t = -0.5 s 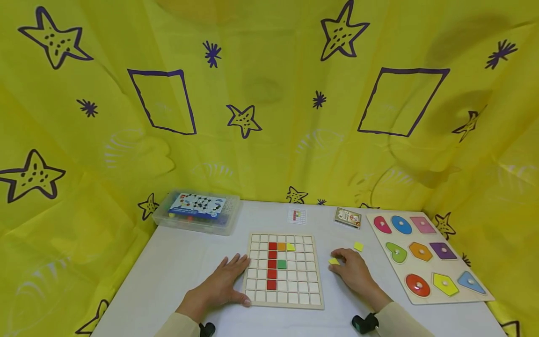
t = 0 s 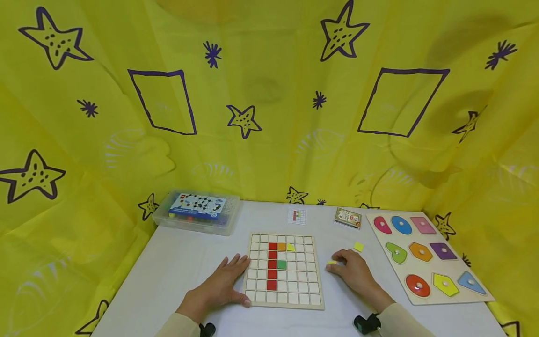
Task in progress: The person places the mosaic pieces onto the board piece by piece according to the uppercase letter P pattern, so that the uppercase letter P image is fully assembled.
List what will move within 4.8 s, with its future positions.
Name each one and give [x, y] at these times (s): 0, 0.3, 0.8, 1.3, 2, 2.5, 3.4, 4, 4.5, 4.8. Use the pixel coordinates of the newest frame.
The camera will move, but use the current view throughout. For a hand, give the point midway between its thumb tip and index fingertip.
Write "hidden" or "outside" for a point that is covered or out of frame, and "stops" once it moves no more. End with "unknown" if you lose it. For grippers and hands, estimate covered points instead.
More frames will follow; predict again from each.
yellow quarter-circle mosaic tile: [333, 263] [333, 264] [333, 265] [336, 266] [335, 266] [329, 259] [293, 262] stops
right hand: [334, 265] [338, 267] [336, 269] [339, 267] [337, 268] [332, 260] [293, 264] stops

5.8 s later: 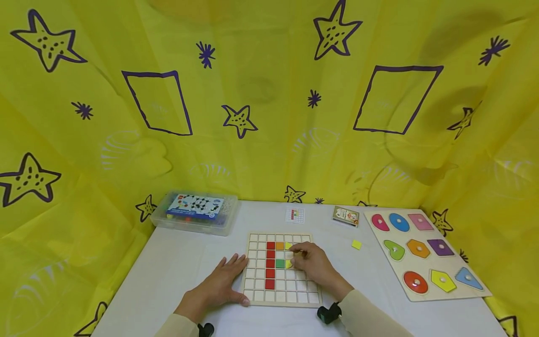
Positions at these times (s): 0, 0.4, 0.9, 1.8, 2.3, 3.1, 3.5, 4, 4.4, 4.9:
yellow square mosaic tile: [356, 244] [356, 244] [356, 244] [356, 244] [352, 248] [351, 247] [352, 241] [342, 239] [329, 238] [308, 242]
right hand: [294, 256] [310, 248] [338, 240] [363, 245] [359, 248] [359, 249] [360, 244] [349, 241] [336, 239] [314, 243]

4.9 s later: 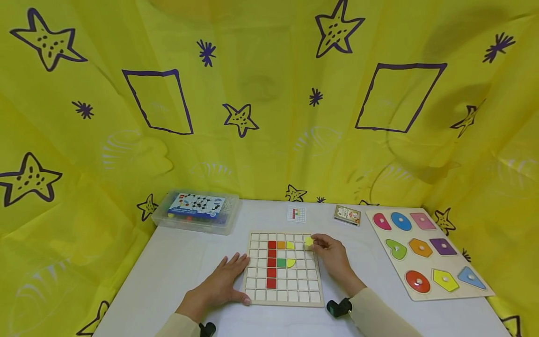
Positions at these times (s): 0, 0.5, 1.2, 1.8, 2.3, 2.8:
yellow square mosaic tile: [309, 242] [296, 245] [292, 250] [291, 253] [291, 253] hidden
right hand: [315, 242] [302, 246] [298, 251] stops

